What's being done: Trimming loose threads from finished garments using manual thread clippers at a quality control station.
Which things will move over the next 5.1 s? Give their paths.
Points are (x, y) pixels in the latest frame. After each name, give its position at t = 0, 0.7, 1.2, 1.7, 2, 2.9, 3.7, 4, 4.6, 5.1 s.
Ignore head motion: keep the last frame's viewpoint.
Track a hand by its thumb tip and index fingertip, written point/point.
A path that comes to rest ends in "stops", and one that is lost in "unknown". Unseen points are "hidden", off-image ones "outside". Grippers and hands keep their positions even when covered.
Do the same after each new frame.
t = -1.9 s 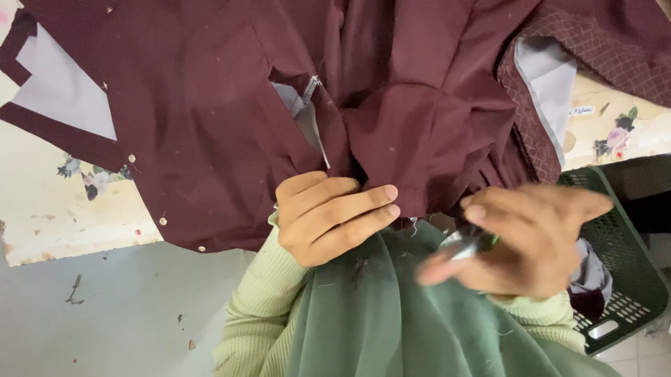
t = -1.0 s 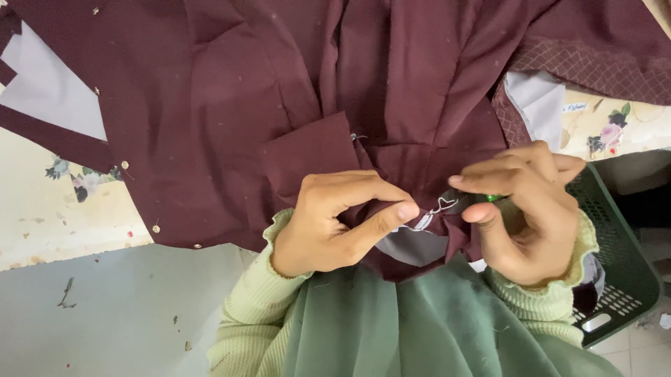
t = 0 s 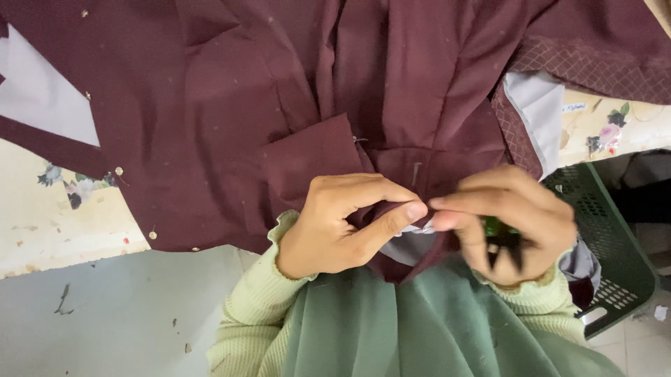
maroon garment with snaps: (356, 115) (338, 112) (346, 110) (343, 112) (345, 115) (350, 118) (359, 116) (363, 122) (365, 114) (285, 110)
green and black thread clippers: (501, 237) (517, 187) (458, 192) (493, 201) (483, 209) (566, 238) (501, 231) (543, 282) (574, 182) (339, 178)
left hand: (419, 209)/(417, 212) (393, 177)/(401, 178) (404, 192)/(409, 189) (398, 188)/(405, 188) (398, 186)/(405, 186) (397, 202)/(411, 139) (403, 230)/(394, 210) (381, 230)/(389, 249) (325, 171)/(353, 161) (138, 269)/(206, 250)
right hand: (449, 207)/(436, 211) (518, 205)/(522, 164) (450, 195)/(442, 185) (486, 189)/(468, 202) (457, 210)/(454, 212) (524, 198)/(507, 205) (451, 239)/(452, 202) (517, 237)/(526, 247) (544, 143)/(544, 143) (324, 176)/(294, 163)

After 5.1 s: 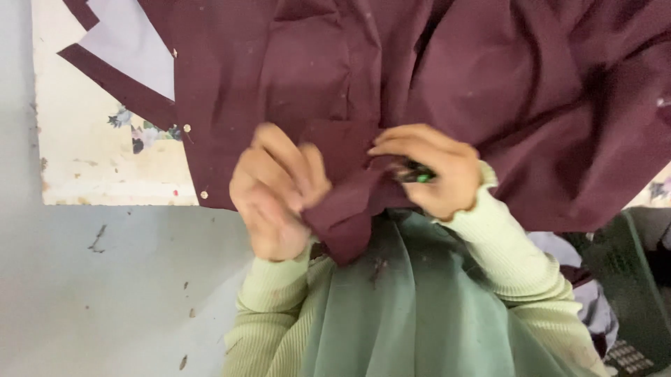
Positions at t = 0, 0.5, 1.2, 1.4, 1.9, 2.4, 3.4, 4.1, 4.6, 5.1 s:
maroon garment with snaps: (398, 94) (370, 105) (358, 128) (351, 134) (360, 137) (366, 132) (367, 124) (366, 125) (362, 125) (357, 122)
green and black thread clippers: (415, 173) (453, 235) (439, 253) (468, 228) (416, 231) (470, 317) (469, 222) (465, 262) (415, 225) (430, 228)
left hand: (264, 206)/(305, 208) (362, 186)/(358, 180) (357, 227)/(363, 230) (355, 229)/(364, 228) (363, 236)/(374, 234) (360, 218)/(375, 219) (345, 210)/(356, 227) (369, 234)/(370, 232) (360, 231)/(361, 227) (367, 232)/(363, 229)
right hand: (399, 168)/(377, 150) (428, 256)/(398, 223) (383, 232)/(393, 218) (474, 246)/(464, 195) (414, 221)/(412, 221) (438, 309)/(430, 254) (408, 218)/(416, 200) (410, 219)/(403, 220) (411, 225)/(420, 212) (407, 228)/(406, 218)

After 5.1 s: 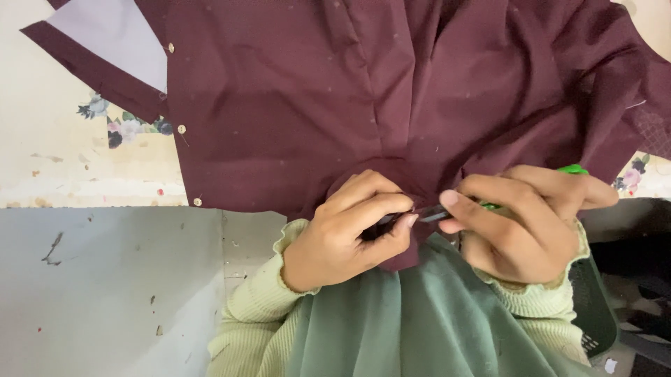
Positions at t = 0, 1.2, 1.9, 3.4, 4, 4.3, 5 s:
maroon garment with snaps: (404, 102) (415, 94) (431, 104) (418, 105) (411, 106) (401, 104) (401, 108)
green and black thread clippers: (477, 206) (557, 208) (506, 193) (461, 202) (512, 238) (498, 226) (440, 199)
left hand: (410, 214)/(409, 210) (377, 182)/(398, 165) (428, 198)/(436, 203) (422, 213)/(426, 218) (395, 229)/(388, 218) (398, 228)/(391, 219) (389, 198)/(392, 212)
right hand: (453, 208)/(449, 199) (501, 184)/(519, 165) (506, 200)/(492, 172) (465, 193)/(455, 194) (514, 250)/(487, 215) (457, 247)/(456, 234) (443, 198)/(437, 187)

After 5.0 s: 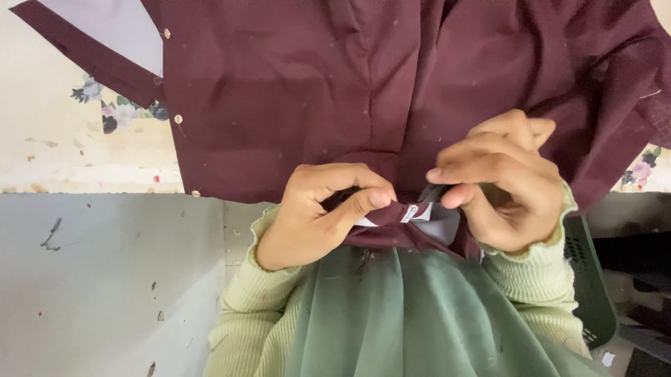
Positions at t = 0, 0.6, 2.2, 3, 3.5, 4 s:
maroon garment with snaps: (401, 94) (400, 94) (528, 45) (429, 61) (410, 78) (402, 85)
green and black thread clippers: (438, 192) (509, 153) hidden (495, 159) (436, 166) (526, 169)
left hand: (385, 190)/(388, 204) (373, 156)/(376, 174) (342, 127)/(349, 129) (388, 148)/(420, 139) (388, 158)/(423, 145) (375, 163)/(422, 156)
right hand: (441, 191)/(436, 178) (505, 172)/(471, 142) unknown

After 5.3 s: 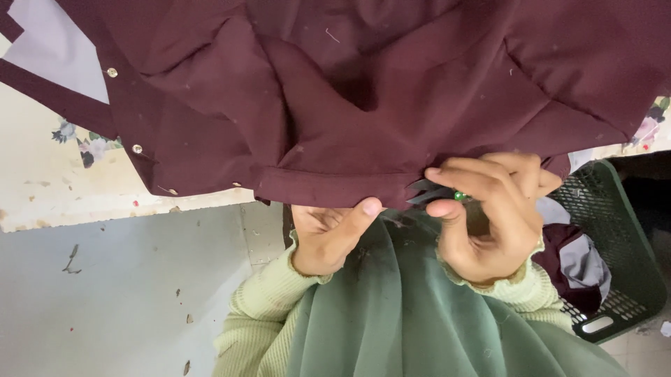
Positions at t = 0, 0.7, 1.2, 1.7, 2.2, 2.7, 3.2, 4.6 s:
maroon garment with snaps: (362, 99) (348, 102) (380, 77) (330, 98) (317, 107) (315, 105) (315, 107) (331, 117)
green and black thread clippers: (440, 193) (420, 203) (505, 175) (521, 194) (447, 211) (428, 264) (396, 201) (527, 174)
left hand: (372, 203)/(348, 171) (370, 201)/(366, 198) (282, 165)/(317, 172) (349, 205)/(353, 192) (329, 208)/(351, 204) (357, 216)/(353, 198) (363, 215)/(361, 200) (386, 213)/(374, 223)
right hand: (438, 197)/(435, 178) (423, 206)/(421, 185) (488, 140)/(463, 126) (464, 171)/(462, 175) (392, 209)/(392, 182) (385, 261)/(403, 221) (420, 189)/(396, 188) (475, 150)/(464, 153)

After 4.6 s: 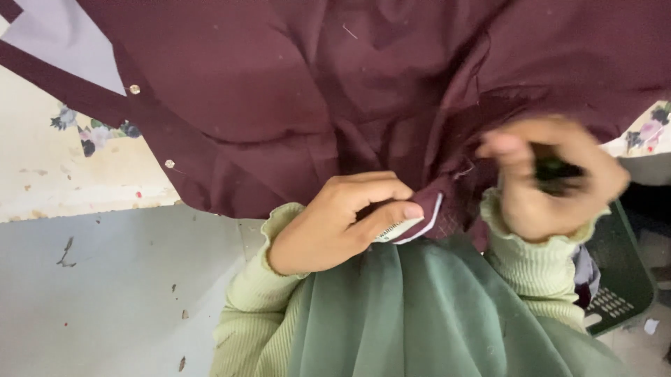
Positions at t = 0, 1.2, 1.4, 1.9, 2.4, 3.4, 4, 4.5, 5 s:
maroon garment with snaps: (367, 110) (370, 100) (360, 98) (362, 98) (368, 101) (359, 96) (327, 98) (332, 102) (331, 96)
green and black thread clippers: (556, 173) (499, 190) (510, 234) (507, 187) (457, 192) hidden (505, 211) (457, 189) (448, 204)
left hand: (414, 209)/(399, 219) (412, 200)/(420, 207) (398, 182)/(409, 202) (397, 179)/(409, 197) (395, 184)/(416, 198) (353, 199)/(357, 196) (297, 201)/(314, 207) (319, 221)/(340, 204) (331, 221)/(354, 202)
right hand: (503, 148)/(491, 151) (457, 164)/(456, 168) (482, 199)/(471, 179) (475, 210)/(498, 159) (457, 186)/(451, 180) (525, 227)/(478, 200) (455, 157)/(452, 162) (449, 221)/(459, 154) (399, 235)/(416, 182)

